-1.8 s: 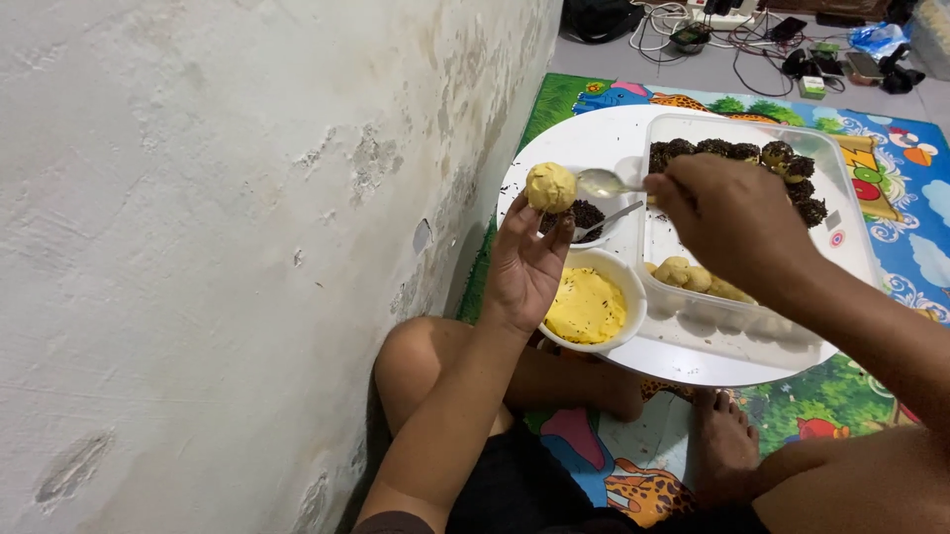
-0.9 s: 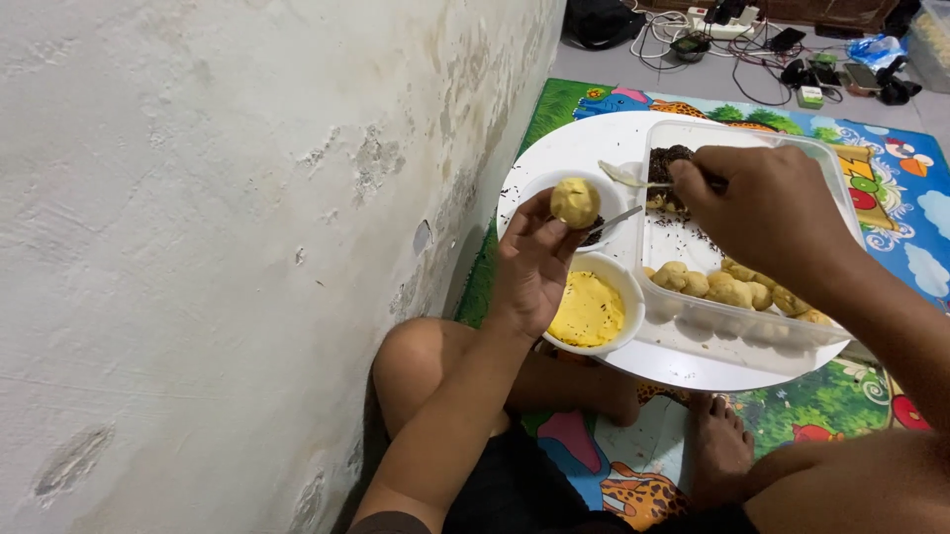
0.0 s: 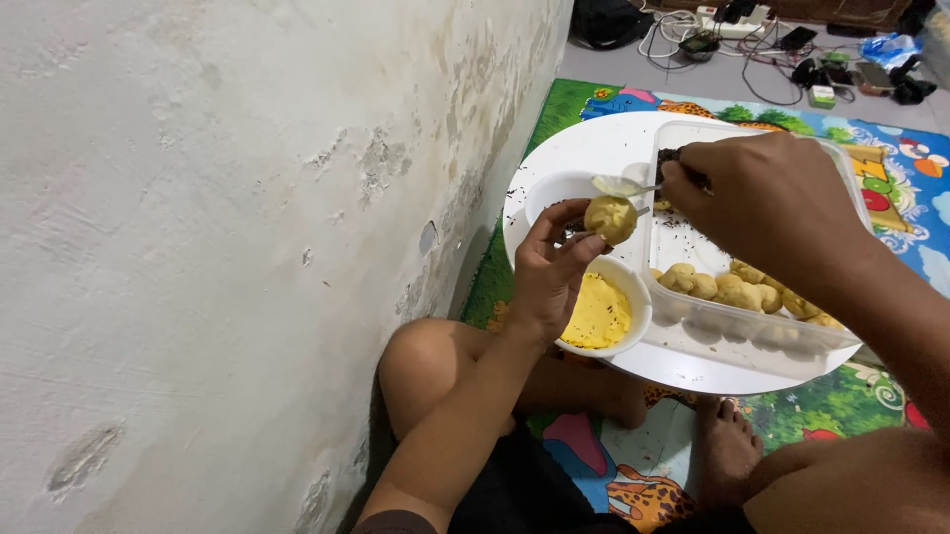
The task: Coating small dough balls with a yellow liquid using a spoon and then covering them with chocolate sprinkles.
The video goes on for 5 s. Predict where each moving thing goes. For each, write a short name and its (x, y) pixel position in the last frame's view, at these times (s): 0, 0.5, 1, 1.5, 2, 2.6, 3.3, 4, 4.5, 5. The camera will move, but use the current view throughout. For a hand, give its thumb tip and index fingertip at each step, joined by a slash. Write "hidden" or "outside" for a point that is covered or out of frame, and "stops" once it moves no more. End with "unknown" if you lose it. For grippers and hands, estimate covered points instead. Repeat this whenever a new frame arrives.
yellow dough ball: (610, 218) (581, 201) (566, 194) (578, 203) (574, 197) (576, 194) (576, 196) (560, 190) (571, 195) (576, 201)
metal spoon: (653, 187) (668, 187) (645, 187) (625, 187) (651, 174) (652, 176) (633, 186) stops
left hand: (596, 247)/(585, 204) (563, 229)/(557, 197) (550, 222)/(542, 190) (566, 227)/(554, 192) (557, 227)/(554, 191) (552, 222)/(557, 192) (558, 226)/(559, 189) (546, 219)/(544, 187) (540, 219)/(556, 195) (540, 222)/(549, 194)
right hand: (679, 169)/(710, 199) (703, 165)/(729, 194) (665, 178)/(697, 194) (641, 176)/(680, 191) (678, 164)/(689, 192) (671, 169)/(676, 196) (650, 181)/(662, 199) (648, 186)/(672, 205) (651, 183)/(656, 198) (656, 180)/(647, 220)

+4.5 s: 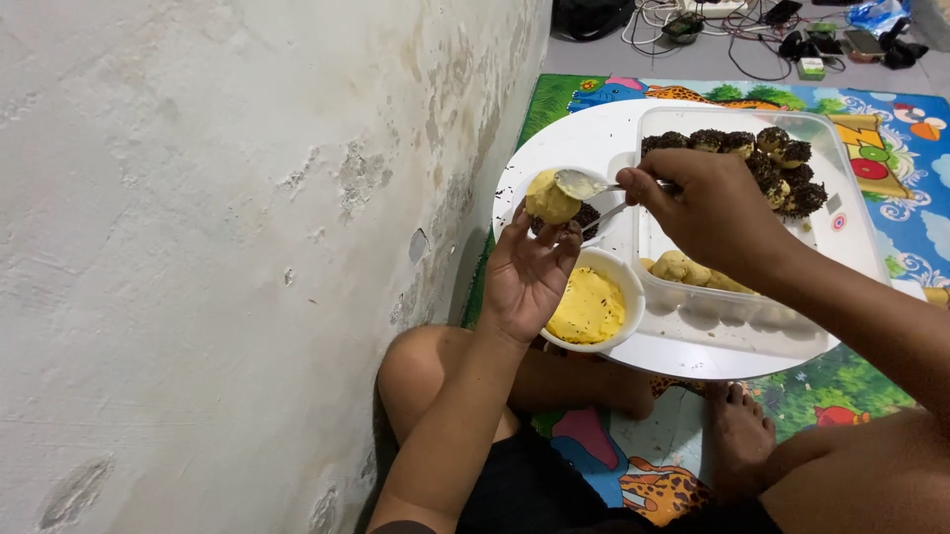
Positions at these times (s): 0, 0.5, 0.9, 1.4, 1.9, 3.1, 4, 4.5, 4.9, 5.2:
yellow dough ball: (551, 197) (557, 202) (545, 198) (549, 197) (536, 193) (529, 185) (541, 192) (530, 188) (545, 196) (535, 188)
metal spoon: (615, 185) (607, 186) (624, 198) (591, 197) (620, 187) (595, 215) (597, 184) (597, 209) (598, 191) (619, 197)
left hand: (522, 223)/(536, 198) (523, 225)/(530, 198) (514, 225)/(521, 199) (518, 225)/(526, 200) (507, 224)/(515, 201) (504, 218)/(509, 194) (510, 218)/(519, 190) (512, 215)/(509, 188) (524, 220)/(524, 191) (516, 219)/(515, 187)
right hand: (626, 180)/(633, 195) (630, 177)/(625, 216) (642, 186)/(638, 227) (609, 182)/(605, 227) (636, 173)/(637, 206) (614, 212)/(618, 229) (614, 180)/(618, 207) (617, 201)/(625, 219) (619, 183)/(621, 209) (638, 192)/(652, 209)

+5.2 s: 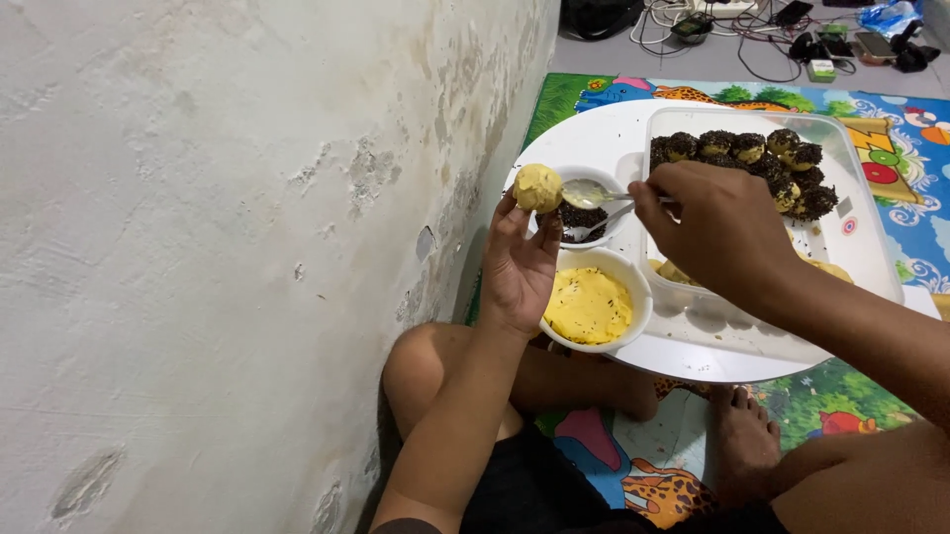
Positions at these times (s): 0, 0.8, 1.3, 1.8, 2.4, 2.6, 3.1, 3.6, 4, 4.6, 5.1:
yellow dough ball: (537, 187) (527, 173) (535, 128) (542, 148) (547, 148) (547, 150) (545, 153) (547, 157) (549, 160) stops
metal spoon: (622, 196) (617, 284) (613, 291) stops
metal spoon: (609, 218) (609, 218) (595, 205) (587, 191) (590, 198) (592, 197) (611, 159) (603, 166) (597, 134) (576, 127) (575, 118)
left hand: (518, 219)/(518, 186) (501, 200)/(506, 176) (509, 148)/(517, 131) (525, 167)/(528, 148) (531, 162)/(529, 147) (530, 163)/(529, 147) (531, 163)/(528, 151) (532, 166)/(529, 155) (534, 173)/(533, 158) stops
right hand: (641, 191)/(656, 208) (631, 271)/(632, 278) (604, 195)/(609, 195) (610, 186)/(609, 181) (616, 202)/(613, 198) (614, 198)/(607, 192) (640, 152)/(642, 154) (629, 163)/(632, 160) (636, 126)/(639, 125) (613, 122)/(613, 124) (614, 116)/(613, 113)

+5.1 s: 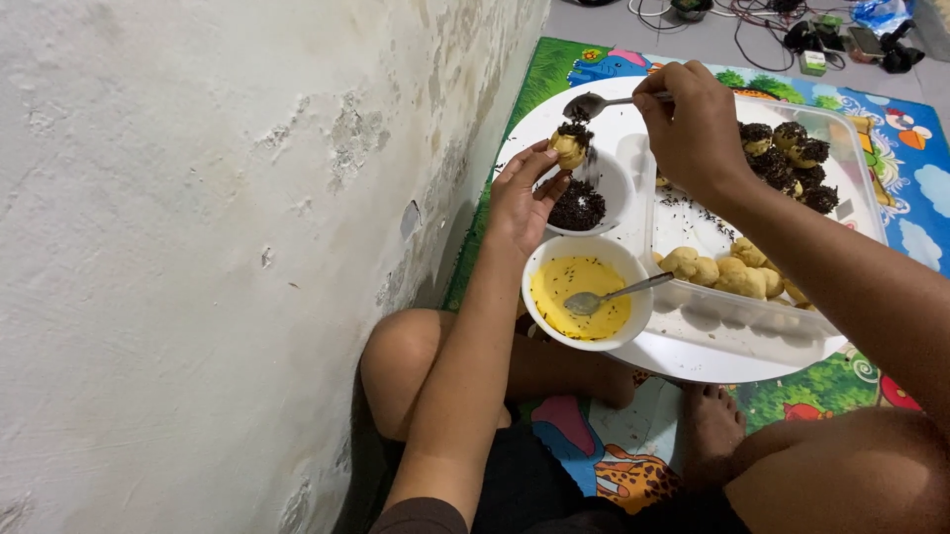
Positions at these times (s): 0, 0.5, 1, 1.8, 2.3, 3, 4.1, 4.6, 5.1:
yellow dough ball: (568, 148) (569, 148) (572, 147) (586, 153) (590, 155) (587, 151) (568, 144) stops
metal spoon: (617, 101) (614, 131) (619, 133) (622, 100) (615, 114) (632, 114) (613, 118) (608, 111) (626, 117)
left hand: (549, 156)/(548, 144) (553, 157)/(550, 145) (556, 157)/(552, 143) (569, 163)/(566, 143) (573, 165)/(570, 144) (565, 165)/(566, 142) (546, 155)/(549, 140) stops
right hand: (644, 101)/(643, 98) (636, 129)/(633, 132) (648, 132)/(639, 139) (646, 70)/(648, 85) (632, 76)/(650, 85) (654, 89)/(656, 119) (637, 107)/(635, 109) (633, 101)/(638, 99) (651, 110)/(648, 116)

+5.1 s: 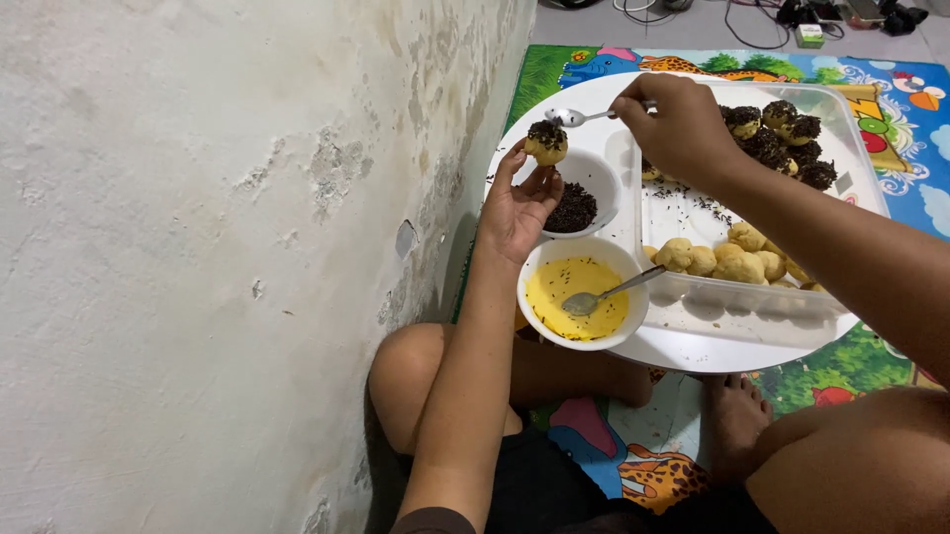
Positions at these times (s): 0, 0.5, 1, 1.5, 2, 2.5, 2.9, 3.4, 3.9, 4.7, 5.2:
metal spoon: (597, 116) (598, 117) (604, 112) (601, 116) (602, 104) (599, 109) (621, 126) (578, 185) (591, 176) (599, 113) (591, 105)
left hand: (519, 157)/(527, 142) (532, 161)/(535, 142) (521, 158)/(531, 147) (524, 157)/(530, 143) (534, 160)/(531, 140) (530, 158)/(525, 140) (518, 153)/(526, 147) (510, 152)/(525, 149) (515, 151)/(527, 149) (527, 151)/(542, 153) (522, 151)/(540, 149)
right hand: (619, 106)/(618, 111) (623, 108)/(615, 124) (629, 103)/(619, 120) (626, 107)/(621, 117) (625, 93)/(627, 101) (624, 99)/(626, 109) (643, 108)/(648, 123) (596, 174)/(597, 170) (614, 158)/(609, 171) (633, 98)/(620, 113) (623, 92)/(610, 101)

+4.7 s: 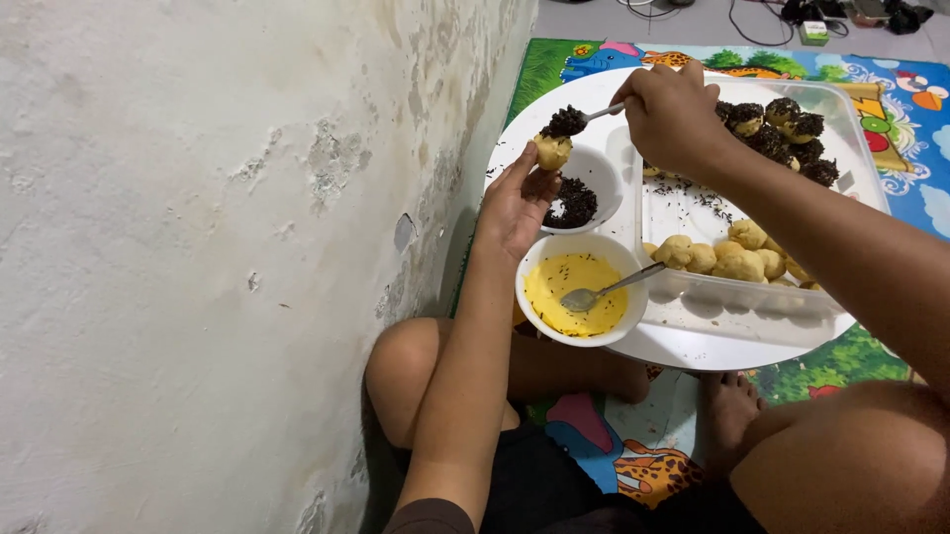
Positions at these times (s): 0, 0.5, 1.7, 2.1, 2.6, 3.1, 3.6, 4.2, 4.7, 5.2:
metal spoon: (600, 113) (592, 104) (606, 129) (604, 123) (598, 124) (610, 136) (607, 133) (602, 133) (604, 134) (621, 117)
right hand: (635, 98)/(621, 113) (625, 92)/(611, 101) (635, 116)/(619, 138) (633, 106)/(619, 129) (629, 112)/(620, 123) (633, 121)/(632, 131) (636, 118)/(632, 131) (627, 122)/(622, 134) (629, 123)/(620, 136) (652, 114)/(637, 119)

